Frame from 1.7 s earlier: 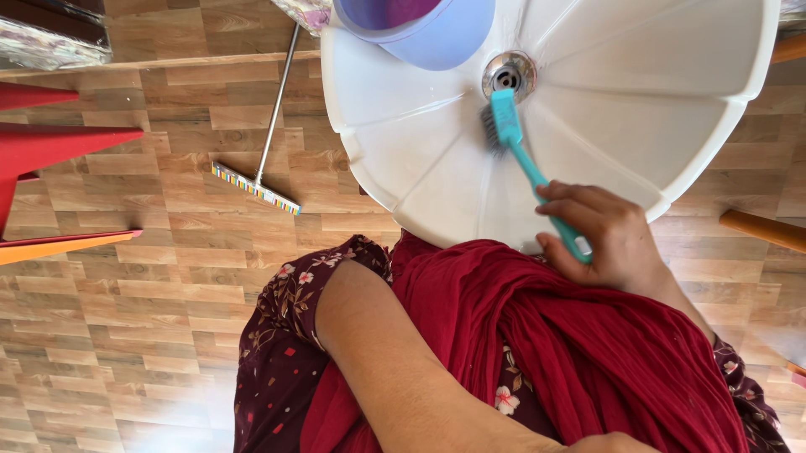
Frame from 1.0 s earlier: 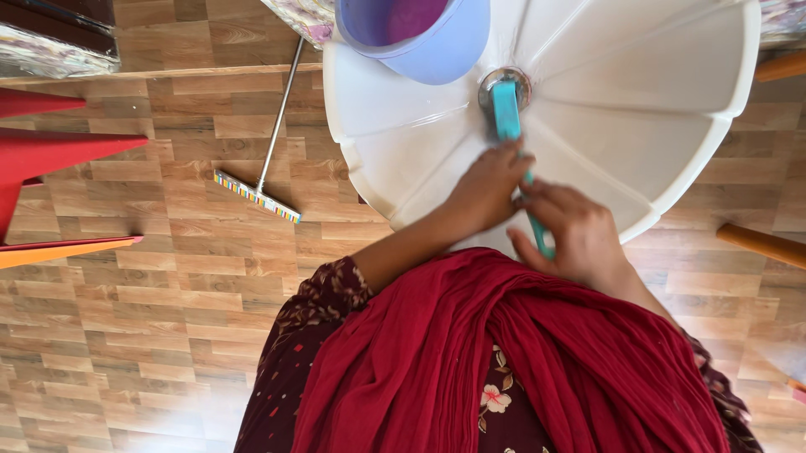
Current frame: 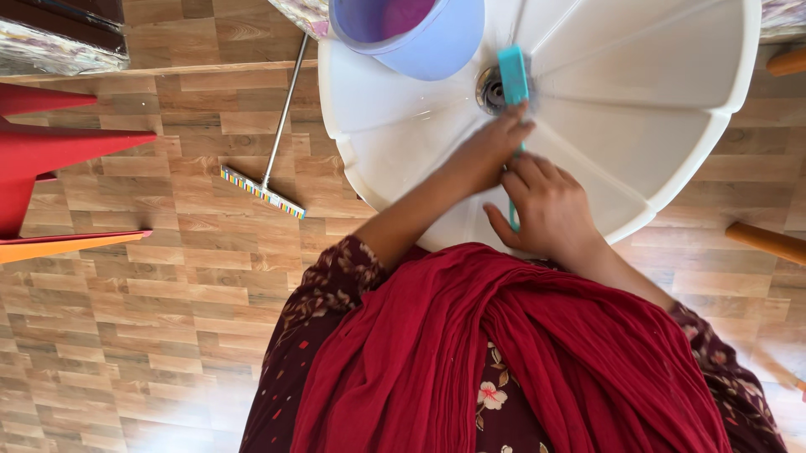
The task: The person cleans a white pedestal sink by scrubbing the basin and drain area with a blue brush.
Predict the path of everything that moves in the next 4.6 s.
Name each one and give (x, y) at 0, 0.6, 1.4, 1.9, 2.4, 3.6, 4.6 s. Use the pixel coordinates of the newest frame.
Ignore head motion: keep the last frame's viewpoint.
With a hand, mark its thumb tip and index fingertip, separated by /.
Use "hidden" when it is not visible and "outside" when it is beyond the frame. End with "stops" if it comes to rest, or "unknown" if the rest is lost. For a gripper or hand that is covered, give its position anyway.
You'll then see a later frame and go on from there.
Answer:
turquoise scrub brush: (516, 138) (509, 172) (507, 172) (520, 145) (516, 155) (532, 149) (508, 166)
left hand: (515, 167)/(532, 136) (507, 183)/(516, 159) (506, 178)/(509, 156) (515, 165)/(527, 138) (517, 164)/(524, 142) (526, 159)/(532, 138) (508, 170)/(509, 148)
right hand: (487, 213)/(509, 195) (481, 237)/(505, 214) (490, 238)/(503, 208) (487, 223)/(509, 204) (487, 228)/(509, 207) (521, 232)/(537, 201) (542, 228)/(517, 199)

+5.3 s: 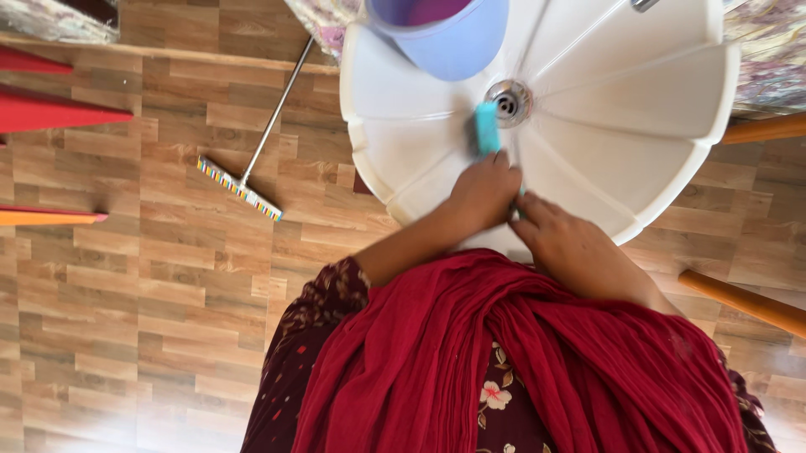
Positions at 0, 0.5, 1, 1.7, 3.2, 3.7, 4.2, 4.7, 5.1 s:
turquoise scrub brush: (506, 186) (504, 180) (518, 152) (510, 146) (512, 178) (501, 186) (517, 145) (500, 165) (517, 158)
left hand: (509, 194)/(509, 174) (511, 193)/(507, 177) (518, 170)/(524, 151) (502, 162)/(510, 140) (498, 193)/(528, 146) (499, 184)/(525, 152) (507, 178)/(524, 134) (509, 180)/(531, 130) (504, 185)/(530, 122)
right hand: (539, 244)/(522, 222) (543, 245)/(522, 230) (554, 211)/(533, 209) (513, 197)/(518, 175) (526, 220)/(518, 208) (524, 220)/(516, 209) (525, 193)/(518, 180) (519, 203)/(507, 186) (539, 192)/(530, 180)

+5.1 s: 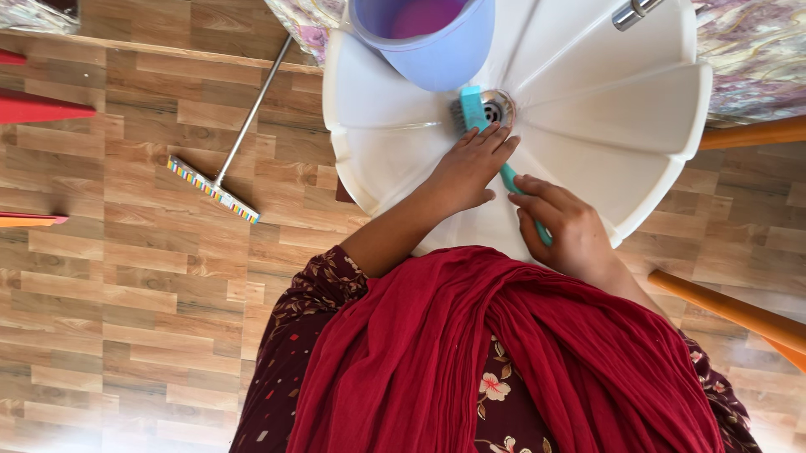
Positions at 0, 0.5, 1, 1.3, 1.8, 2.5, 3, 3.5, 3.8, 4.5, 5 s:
turquoise scrub brush: (504, 170) (550, 113) (507, 165) (517, 168) (564, 136) (565, 187) (531, 177) (522, 214) (514, 167) (500, 175) (498, 157)
left hand: (490, 195)/(516, 134) (489, 199)/(516, 127) (488, 202)/(519, 129) (489, 202)/(520, 129) (485, 205)/(518, 136) (484, 195)/(508, 122) (475, 182)/(499, 117) (517, 235)/(561, 183) (521, 210)/(542, 176) (511, 206)/(521, 187) (511, 192)/(518, 172)
right hand: (526, 206)/(517, 194) (546, 186)/(538, 176) (534, 211)/(524, 198) (546, 216)/(537, 205) (561, 209)/(553, 197) (584, 246)/(581, 237) (548, 230)/(546, 225) (542, 258)/(540, 246) (527, 211)/(525, 201) (544, 225)/(532, 218) (511, 210)/(507, 199)

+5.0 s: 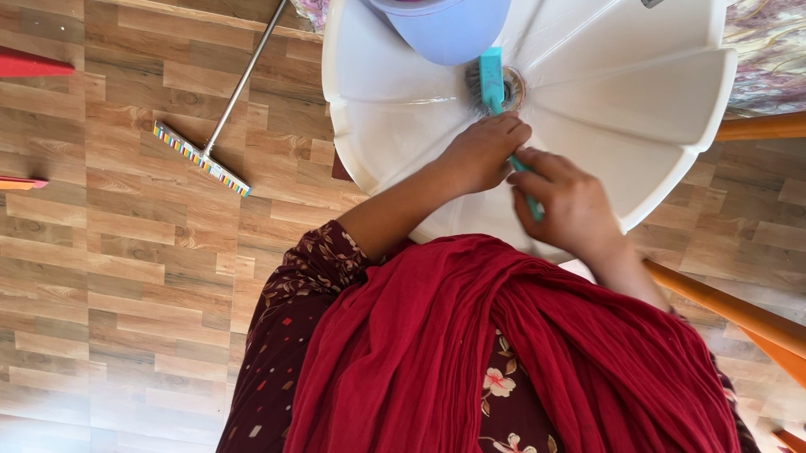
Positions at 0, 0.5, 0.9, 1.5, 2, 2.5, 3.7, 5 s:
turquoise scrub brush: (506, 138) (517, 170) (514, 173) (512, 168) (529, 162) (518, 169) (504, 237) (537, 219)
left hand: (516, 176)/(524, 155) (514, 190)/(520, 173) (512, 192)/(518, 174) (515, 198)/(524, 184) (526, 190)/(541, 173) (520, 181)/(518, 178) (509, 264)/(522, 223) (539, 211)/(550, 200)
right hand: (517, 197)/(514, 185) (514, 219)/(513, 193) (511, 220)/(509, 197) (509, 231)/(516, 209) (524, 217)/(541, 190) (510, 231)/(533, 214) (502, 278)/(517, 260) (546, 219)/(562, 219)

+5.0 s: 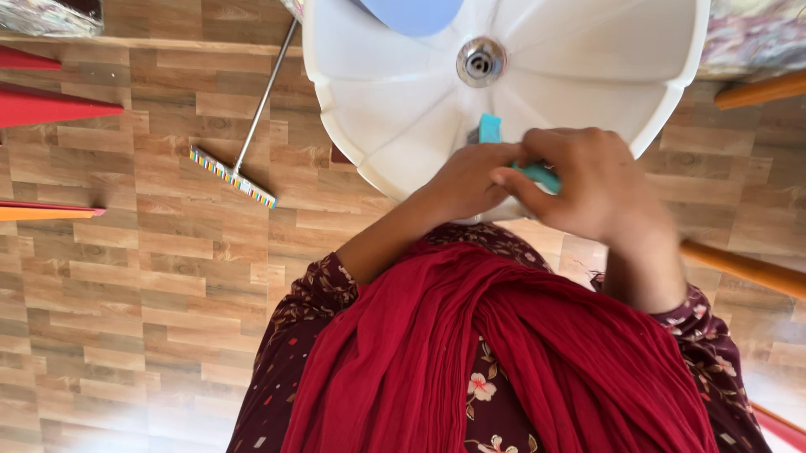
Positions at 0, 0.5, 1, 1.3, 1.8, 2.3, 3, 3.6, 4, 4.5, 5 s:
turquoise scrub brush: (514, 164) (504, 164) (503, 168) (504, 183) (505, 158) (503, 138) (509, 166) (517, 190) (502, 201) (488, 154) (505, 142)
left hand: (521, 162)/(532, 151) (518, 189)/(520, 159) (523, 186)/(513, 160) (512, 195)/(513, 169) (515, 187)/(515, 145) (514, 160)/(515, 141) (527, 185)/(520, 164) (517, 203)/(510, 190) (499, 205)/(501, 198) (495, 175)/(496, 166) (514, 149)/(514, 153)
right hand: (509, 151)/(530, 154) (496, 190)/(515, 178) (508, 222)/(514, 189) (518, 236)/(504, 214) (507, 180)/(509, 194) (507, 146)/(511, 168) (530, 155)/(533, 176) (520, 169)/(525, 196) (468, 178)/(486, 199) (457, 134)/(470, 162) (515, 124)/(523, 154)

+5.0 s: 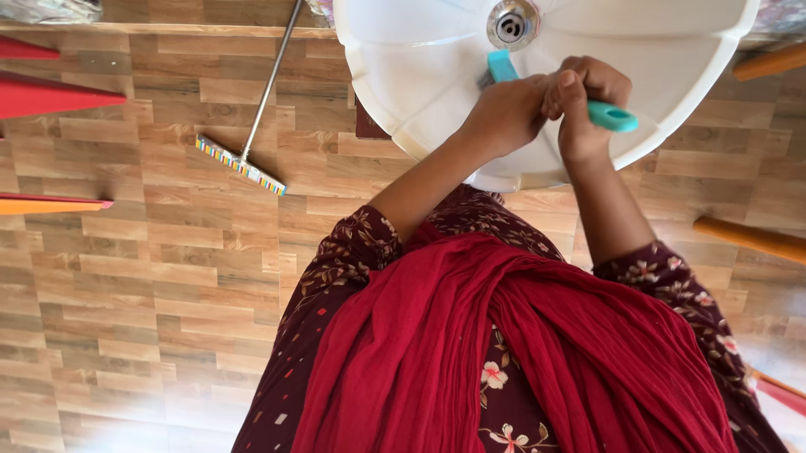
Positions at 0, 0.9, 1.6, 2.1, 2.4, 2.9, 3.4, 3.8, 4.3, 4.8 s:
turquoise scrub brush: (545, 98) (626, 92) (632, 97) (618, 98) (644, 94) (628, 91) (608, 93) (601, 93) (633, 69) (655, 98)
left hand: (549, 108)/(547, 113) (497, 100)/(504, 83) (464, 97)/(464, 86) (466, 95)/(464, 84) (467, 95)/(465, 86) (465, 95)/(463, 92) (469, 94)/(468, 91) (471, 96)/(468, 96) (464, 91)/(463, 96) (459, 92)/(458, 94)
right hand: (566, 72)/(572, 106) outside/(698, 50) outside/(722, 28) outside/(721, 30) outside/(737, 30) outside/(726, 27) (646, 60)/(647, 69) (582, 121)/(601, 121) (655, 59)/(661, 72) (694, 64)/(695, 72)

